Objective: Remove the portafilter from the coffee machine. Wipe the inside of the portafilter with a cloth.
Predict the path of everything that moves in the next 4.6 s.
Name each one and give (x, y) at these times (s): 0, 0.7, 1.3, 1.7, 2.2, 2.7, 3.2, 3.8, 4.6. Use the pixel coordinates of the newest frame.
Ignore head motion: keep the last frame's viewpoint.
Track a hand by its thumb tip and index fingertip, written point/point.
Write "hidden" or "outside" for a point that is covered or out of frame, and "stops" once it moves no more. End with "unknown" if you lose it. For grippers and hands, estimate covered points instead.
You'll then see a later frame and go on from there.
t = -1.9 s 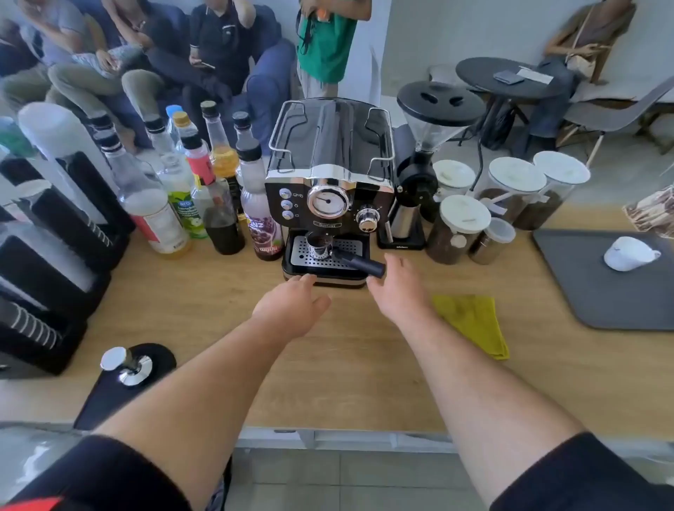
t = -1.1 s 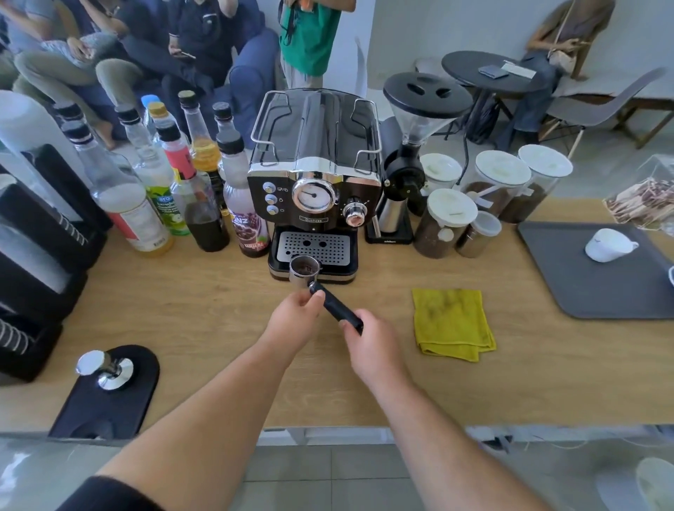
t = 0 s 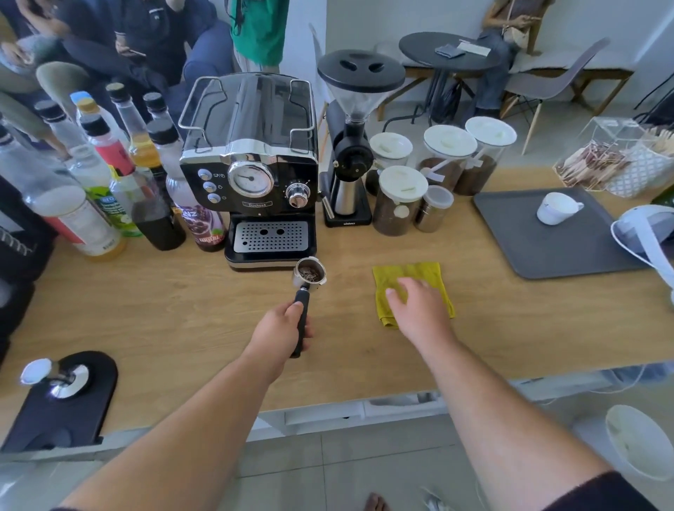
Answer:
metal portafilter with black handle: (303, 295) (328, 293) (306, 292) (302, 289) (302, 282) (296, 276) (301, 271) stops
yellow cloth: (411, 289) (388, 299) (339, 319) (334, 330) (339, 306) (356, 286) (339, 293) (331, 288) (341, 297)
left hand: (295, 305)/(309, 312) (316, 304)/(325, 317) (295, 303)/(301, 315) (293, 298)/(299, 308) (295, 291)/(303, 304) (287, 285)/(299, 290) (292, 279)/(305, 284) (297, 284)/(308, 292) (294, 279)/(301, 290)
right hand: (390, 287)/(399, 280) (384, 285)/(383, 274) (327, 281)/(335, 292) (328, 288)/(330, 294) (333, 271)/(337, 268) (362, 258)/(359, 256) (347, 267)/(337, 270) (318, 261)/(318, 269) (336, 276)/(329, 267)

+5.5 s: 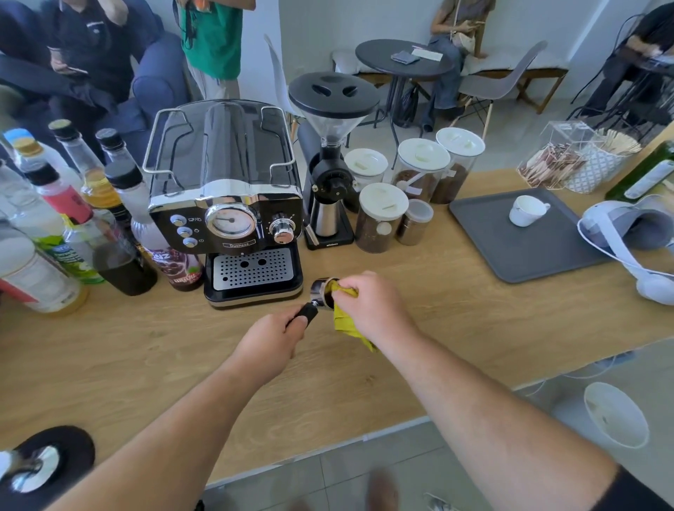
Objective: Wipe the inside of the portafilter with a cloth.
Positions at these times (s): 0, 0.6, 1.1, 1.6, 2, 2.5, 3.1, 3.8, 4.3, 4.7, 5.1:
metal portafilter with black handle: (311, 309) (313, 302) (309, 306) (306, 297) (309, 303) (313, 304) (299, 327) (285, 344) (283, 335) (277, 339) (288, 341)
yellow cloth: (347, 319) (354, 322) (361, 324) (361, 325) (349, 329) (343, 317) (332, 334) (320, 357) (311, 349) (308, 319) (309, 327)
left hand: (301, 316)/(310, 330) (303, 308)/(308, 322) (301, 312)/(311, 310) (296, 303)/(300, 288) (300, 308)/(304, 295) (304, 312)/(313, 322) (289, 335)/(300, 325) (275, 350)/(285, 341) (276, 344)/(285, 332) (269, 347)/(276, 333) (278, 350)/(288, 333)
right hand: (338, 287)/(335, 282) (350, 301)/(348, 298) (334, 300)/(333, 300) (346, 296)/(342, 291) (334, 294)/(327, 295) (343, 291)/(347, 297) (326, 315)/(329, 319) (308, 333)/(308, 336) (305, 319)/(304, 320) (315, 299)/(303, 293) (303, 290)/(302, 309)

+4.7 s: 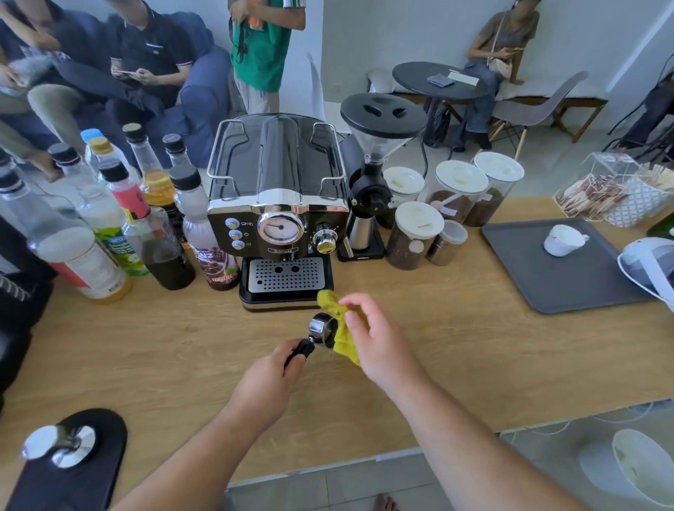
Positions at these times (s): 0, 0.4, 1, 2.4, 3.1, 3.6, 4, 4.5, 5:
yellow cloth: (341, 329) (341, 337) (343, 349) (348, 335) (354, 331) (341, 316) (357, 341) (360, 350) (349, 359)
left hand: (300, 353)/(306, 340) (309, 357)/(319, 341) (304, 342)/(315, 331) (298, 346)/(310, 329) (301, 346)/(318, 343) (306, 352)/(325, 354) (306, 352)/(321, 358) (304, 348)/(314, 357) (301, 344)/(317, 338)
right hand: (350, 310)/(339, 303) (338, 300)/(334, 318) (343, 303)/(341, 315) (327, 308)/(340, 292) (342, 321)/(345, 305) (335, 317)/(356, 320) (333, 339)/(335, 314) (338, 324)/(337, 312) (333, 317)/(334, 331)

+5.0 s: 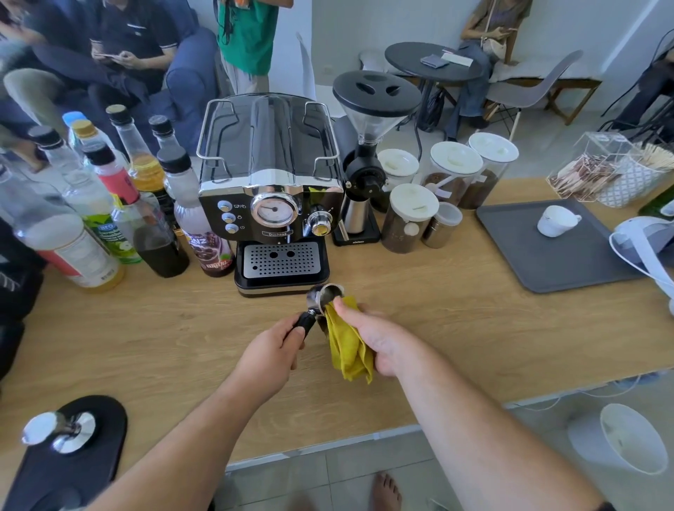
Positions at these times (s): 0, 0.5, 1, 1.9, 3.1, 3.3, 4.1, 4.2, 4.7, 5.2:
metal portafilter with black handle: (309, 317) (311, 316) (309, 314) (316, 299) (308, 297) (298, 296) (306, 288) (312, 292) (312, 300) (312, 305)
yellow cloth: (347, 340) (340, 335) (329, 299) (325, 330) (313, 294) (331, 303) (333, 315) (327, 315) (333, 327) (332, 329)
left hand: (299, 327)/(314, 321) (311, 329)/(313, 309) (300, 324)/(310, 328) (309, 320)/(311, 318) (305, 310)/(299, 308) (291, 310)/(291, 307) (294, 306)/(295, 309) (299, 309)/(301, 312) (300, 318)/(303, 320) (302, 320)/(303, 326)
right hand: (330, 300)/(331, 314) (329, 297)/(327, 307) (328, 288)/(320, 270) (321, 290)/(314, 302) (321, 304)/(297, 276) (337, 314)/(314, 289) (336, 295)/(318, 301) (332, 292)/(313, 298) (334, 302)/(317, 309) (332, 303)/(316, 312)

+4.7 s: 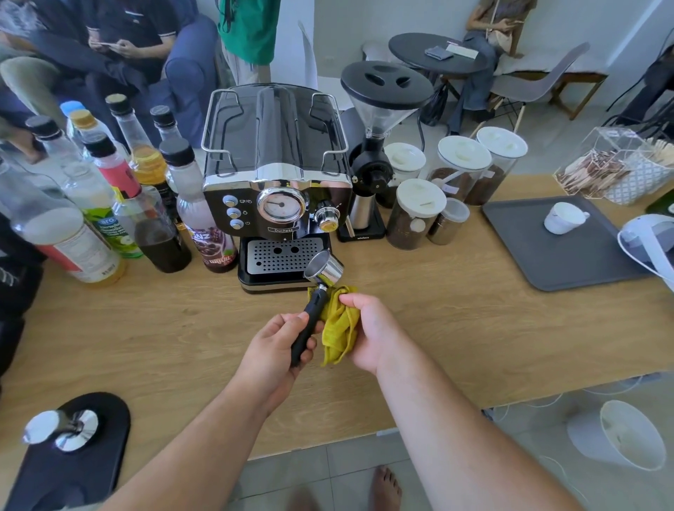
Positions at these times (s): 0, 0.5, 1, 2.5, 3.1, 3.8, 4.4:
metal portafilter with black handle: (318, 298) (318, 303) (311, 305) (312, 310) (316, 311) (307, 321) (295, 317)
yellow cloth: (339, 325) (338, 327) (375, 301) (358, 320) (355, 314) (368, 327) (361, 336)
left hand: (306, 316)/(309, 318) (308, 318)/(309, 324) (299, 325)/(298, 325) (305, 333)/(299, 327) (309, 333)/(303, 326) (301, 342)/(297, 337) (291, 339)/(286, 334)
right hand: (340, 300)/(322, 307) (338, 300)/(321, 310) (384, 276)/(371, 280) (347, 296)/(339, 304) (345, 289)/(340, 291) (399, 290)/(368, 301) (365, 306)/(364, 307)

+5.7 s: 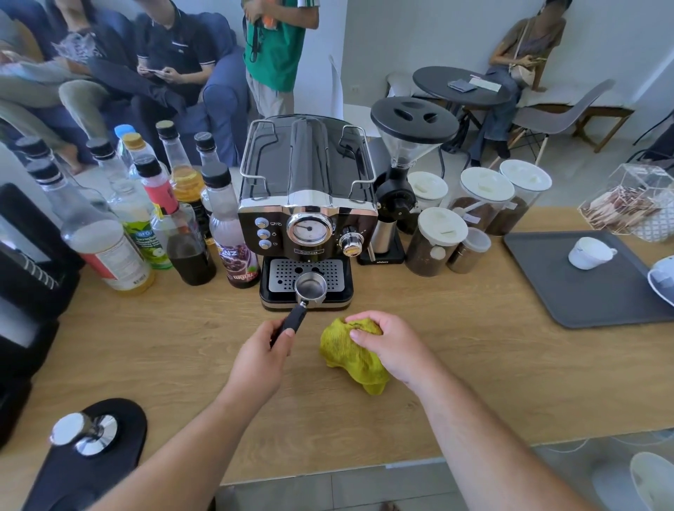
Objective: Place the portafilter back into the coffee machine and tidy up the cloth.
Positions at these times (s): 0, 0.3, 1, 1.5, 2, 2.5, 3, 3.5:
metal portafilter with black handle: (298, 312) (297, 294) (296, 273) stops
yellow cloth: (354, 354) (349, 346) (345, 338) (364, 343) (375, 369) (405, 370) (401, 363) (398, 372)
left hand: (287, 327)/(289, 322) (297, 311)/(285, 297) (284, 283)/(277, 268) (340, 335)/(342, 331) (356, 358)/(357, 353) (387, 373)/(376, 330) (386, 380)/(380, 342) (353, 366)/(368, 331)
right hand: (351, 330)/(344, 321) (346, 322)/(340, 312) (342, 314)/(338, 302) (365, 322)/(360, 308) (401, 346)/(401, 323) (419, 343)/(428, 319) (403, 371)/(416, 342) (415, 365)/(417, 339)

